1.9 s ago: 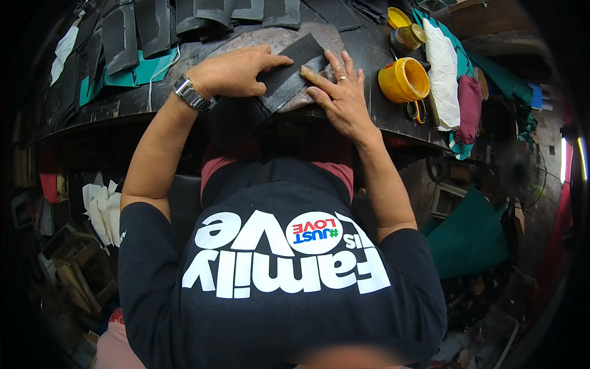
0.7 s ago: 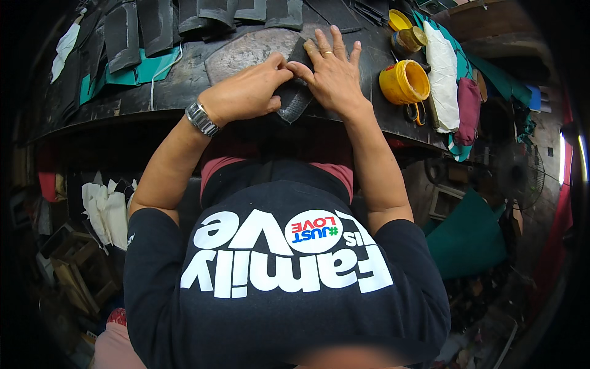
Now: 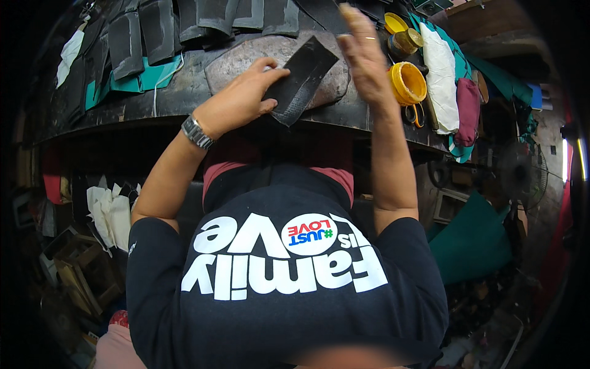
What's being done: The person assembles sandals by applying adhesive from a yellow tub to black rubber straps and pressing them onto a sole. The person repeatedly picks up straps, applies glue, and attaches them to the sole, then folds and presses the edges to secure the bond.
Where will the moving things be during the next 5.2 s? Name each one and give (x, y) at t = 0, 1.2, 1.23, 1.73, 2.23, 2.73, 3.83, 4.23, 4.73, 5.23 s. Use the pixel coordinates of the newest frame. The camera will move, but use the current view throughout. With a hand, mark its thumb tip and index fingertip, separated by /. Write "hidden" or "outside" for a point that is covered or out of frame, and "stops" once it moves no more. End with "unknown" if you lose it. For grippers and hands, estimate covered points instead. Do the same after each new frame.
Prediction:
black rubber strap: (293, 85) (306, 73) (306, 73) (304, 75) (309, 71) (307, 74) (316, 49) (314, 50) stops
left hand: (273, 101)/(288, 73) (314, 50)/(324, 38) (314, 51)/(324, 38) (312, 51)/(323, 39) (311, 51)/(320, 41) (316, 55)/(323, 40) (312, 56)/(326, 6) stops
right hand: (339, 41)/(341, 16) (349, 78)/(346, 72) (337, 74)/(335, 61) (314, 92)/(316, 65) (269, 150)/(260, 123) (307, 109)/(310, 82) (398, 82)/(418, 84) (357, 100)/(344, 95) (325, 100)/(321, 74) (273, 112)/(313, 72)

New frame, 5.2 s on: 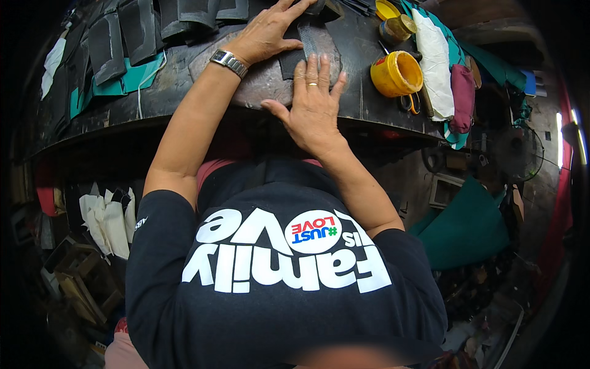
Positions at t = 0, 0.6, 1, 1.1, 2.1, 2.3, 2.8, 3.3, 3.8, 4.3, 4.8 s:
black rubber strap: (301, 39) (311, 13) outside (153, 18) (93, 28) (125, 17) (140, 22) outside outside outside outside
black rubber strap: (312, 2) (312, 2) (312, 2) (312, 2) (312, 2) (312, 2) outside (314, 30) (293, 61) (296, 60) (302, 59)
left hand: (298, 44)/outside (312, 11)/outside outside unknown
right hand: (262, 105)/(302, 62) (339, 67)/(382, 41) (303, 25)/outside (283, 22)/outside (291, 49)/(305, 3) (286, 40)/outside (322, 1)/outside (354, 68)/(373, 37) (304, 113)/(320, 59) (312, 116)/(330, 64) (321, 122)/(338, 73)

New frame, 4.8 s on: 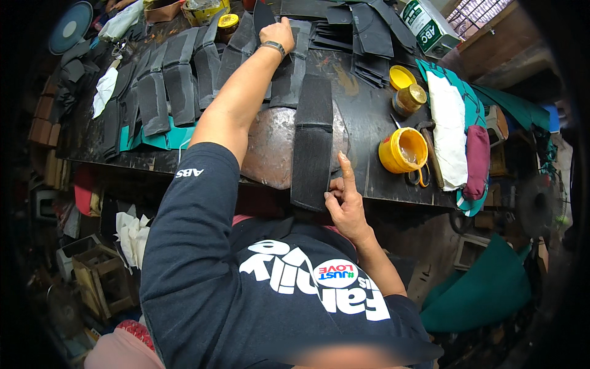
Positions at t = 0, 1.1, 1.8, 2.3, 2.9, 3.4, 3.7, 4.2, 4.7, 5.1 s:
black rubber strap: (264, 17) (228, 59) (224, 41) (191, 23) (181, 65) (178, 103) stops
black rubber strap: (313, 140) (303, 138) (303, 138) (303, 138) (303, 138) (308, 148) (312, 164) (270, 160) stops
left hand: (288, 33)/(284, 21) (256, 43)/(251, 25) (242, 29)/(242, 13) (198, 3)/outside (191, 67)/(190, 51) (315, 139)/(307, 104) (323, 146)/(340, 129) (272, 152)/(284, 135) (271, 151)/(289, 129) (274, 150)/(287, 129)
right hand: (329, 197)/(344, 154) (317, 96)/(338, 55) (298, 61)/(310, 34) (291, 53)/(297, 28) (298, 111)/(324, 57) (394, 138)/(413, 128) (387, 155)/(407, 146) (386, 167)/(401, 186) (326, 136)/(339, 115) (317, 149)/(323, 127)

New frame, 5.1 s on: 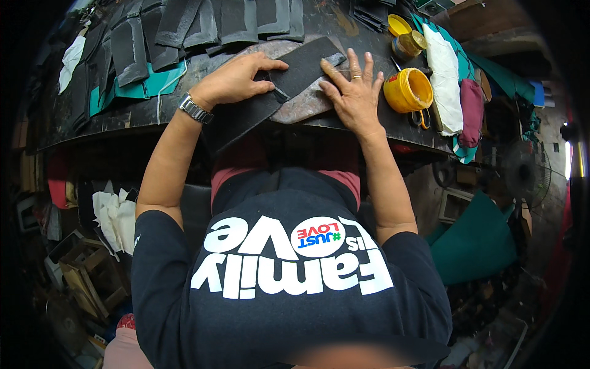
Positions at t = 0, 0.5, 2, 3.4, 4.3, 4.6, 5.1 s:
black rubber strap: (275, 93) (271, 97) (280, 112) (263, 111) (306, 77) (315, 72) (310, 77)
left hand: (272, 87)/(286, 65) (266, 91)/(282, 69) (273, 110)/(283, 90) (247, 110)/(273, 92) (310, 61)/(327, 48) (317, 49)/(318, 40) (310, 56)/(319, 42)
right hand: (319, 86)/(324, 64) (300, 128)/(298, 99) (283, 74)/(322, 47) (335, 93)/(324, 76) (395, 101)/(408, 88) (389, 97)/(406, 89) (447, 95)/(444, 86)

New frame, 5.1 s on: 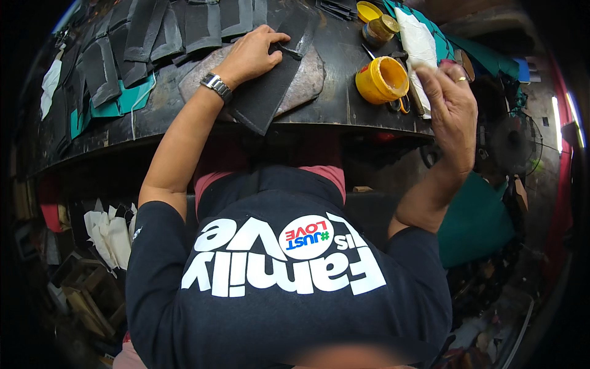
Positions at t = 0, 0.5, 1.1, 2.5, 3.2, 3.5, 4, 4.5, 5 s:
black rubber strap: (277, 74) (278, 71) (280, 71) (290, 57) stops
right hand: (420, 75)/(417, 67) (311, 52)/(298, 44) (294, 63)/(297, 44) (366, 90)/(382, 76) (307, 88)/(306, 65) (293, 77)/(297, 51) (286, 123)/(280, 95) (291, 119)/(288, 86) (375, 78)/(387, 73)

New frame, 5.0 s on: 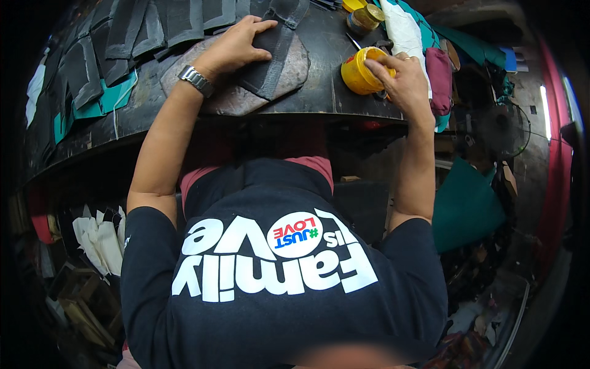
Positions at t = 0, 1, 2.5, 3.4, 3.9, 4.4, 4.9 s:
black rubber strap: (272, 46) (276, 48) (275, 31) hidden (92, 53) (95, 38) (95, 38)
right hand: (360, 65)/(373, 61) (247, 117)/(274, 77) (267, 97)/(242, 68) (273, 75)/(293, 42) (268, 77)/(291, 41) (399, 42)/(429, 32) (363, 14)/outside

